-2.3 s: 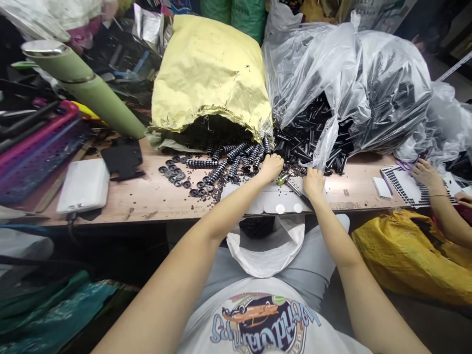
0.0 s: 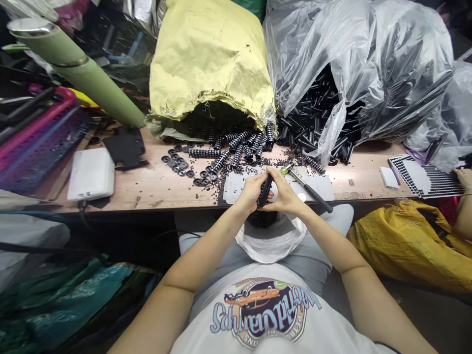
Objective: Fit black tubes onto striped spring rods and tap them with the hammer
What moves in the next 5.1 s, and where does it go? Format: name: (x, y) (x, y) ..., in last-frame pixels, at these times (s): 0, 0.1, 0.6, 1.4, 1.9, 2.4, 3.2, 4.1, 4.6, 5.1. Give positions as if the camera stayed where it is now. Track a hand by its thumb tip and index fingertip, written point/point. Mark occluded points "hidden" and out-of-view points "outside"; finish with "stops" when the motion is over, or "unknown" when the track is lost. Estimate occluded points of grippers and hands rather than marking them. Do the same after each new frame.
small hammer with black handle: (308, 189) (308, 189) (305, 186) (276, 201) (304, 194) stops
striped spring rod: (262, 192) (261, 192) (272, 185) hidden hidden hidden hidden hidden hidden hidden
black tube: (266, 190) (266, 190) (276, 183) hidden hidden hidden hidden hidden hidden hidden
black tube: hidden hidden hidden hidden (306, 160) (283, 162) (296, 157) stops
thin black rod: hidden hidden hidden hidden hidden (250, 153) (258, 175) hidden hidden hidden
left hand: (270, 169)/(271, 177) (269, 170)/(271, 178) (266, 189)/(275, 181) (276, 193)/(280, 179) (252, 145)/(244, 133) (252, 155)/(253, 146) (247, 165)/(243, 160) (226, 180)/(227, 172) (245, 165)/(241, 159) (163, 142)/(165, 143)
right hand: (260, 208)/(264, 166) (260, 207)/(264, 167) (299, 186)/(303, 180) (274, 201)/(278, 204) (307, 162)/(306, 161) (290, 150)/(290, 158) (265, 171)/(263, 168) (255, 163)/(254, 165) stops

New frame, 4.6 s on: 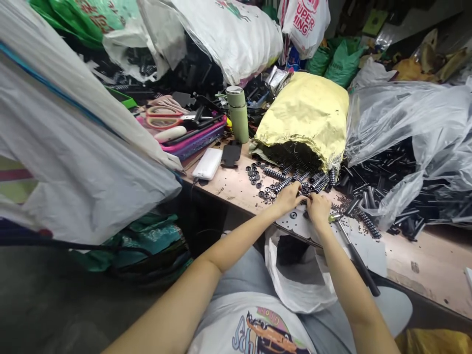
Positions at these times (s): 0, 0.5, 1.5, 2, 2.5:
black smartphone: (201, 122) (201, 122) (198, 123) (193, 117) (244, 134)
left hand: (304, 196)/(302, 190) (259, 160)/(258, 161) (184, 123)/(184, 125) (174, 113)/(176, 117) (223, 133)/(224, 145)
right hand: (309, 198)/(309, 198) (308, 199)/(309, 198) (308, 198)/(308, 198) (308, 198)/(307, 197) (287, 191)/(286, 182)

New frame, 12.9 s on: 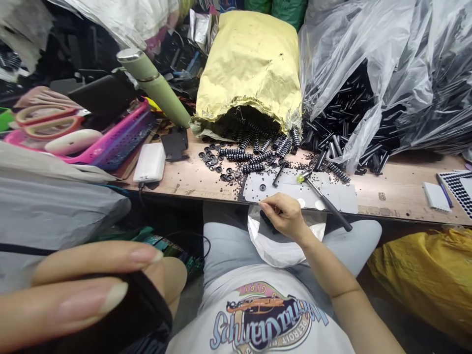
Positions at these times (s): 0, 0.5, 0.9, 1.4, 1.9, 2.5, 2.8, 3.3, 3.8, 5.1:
black smartphone: hidden hidden hidden (181, 181) (179, 198) (195, 195) (196, 195) (201, 194) (202, 193) (193, 193)
right hand: (262, 205)/(261, 209) (257, 209)/(256, 214) (253, 235)/(250, 222) (205, 277)/(207, 232) (217, 239)/(217, 222) (215, 209)/(218, 185) (222, 204)/(215, 184) (229, 206)/(225, 184) (187, 234)/(200, 186) (207, 229)/(204, 211)

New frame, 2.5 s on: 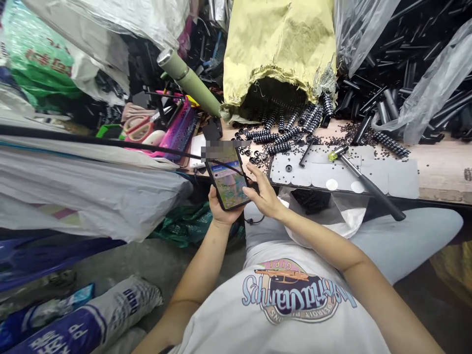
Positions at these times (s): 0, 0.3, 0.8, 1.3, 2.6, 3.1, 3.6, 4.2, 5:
right hand: (241, 189)/(243, 167) (245, 185)/(241, 165) (251, 187)/(249, 166) (220, 209)/(226, 168) (237, 206)/(233, 190) (239, 198)/(237, 186) (234, 210)/(227, 198) (233, 199)/(227, 186) (228, 193)/(224, 172)

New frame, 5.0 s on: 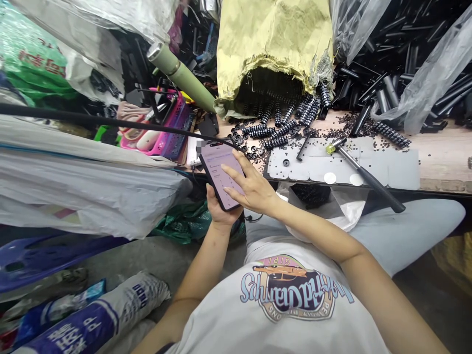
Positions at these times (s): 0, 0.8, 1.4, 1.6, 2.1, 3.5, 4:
right hand: (223, 188)/(219, 168) (221, 191)/(222, 163) (226, 191)/(224, 167) (225, 196)/(219, 174) (225, 196)/(222, 175) (231, 188)/(223, 177) (231, 186)/(224, 169)

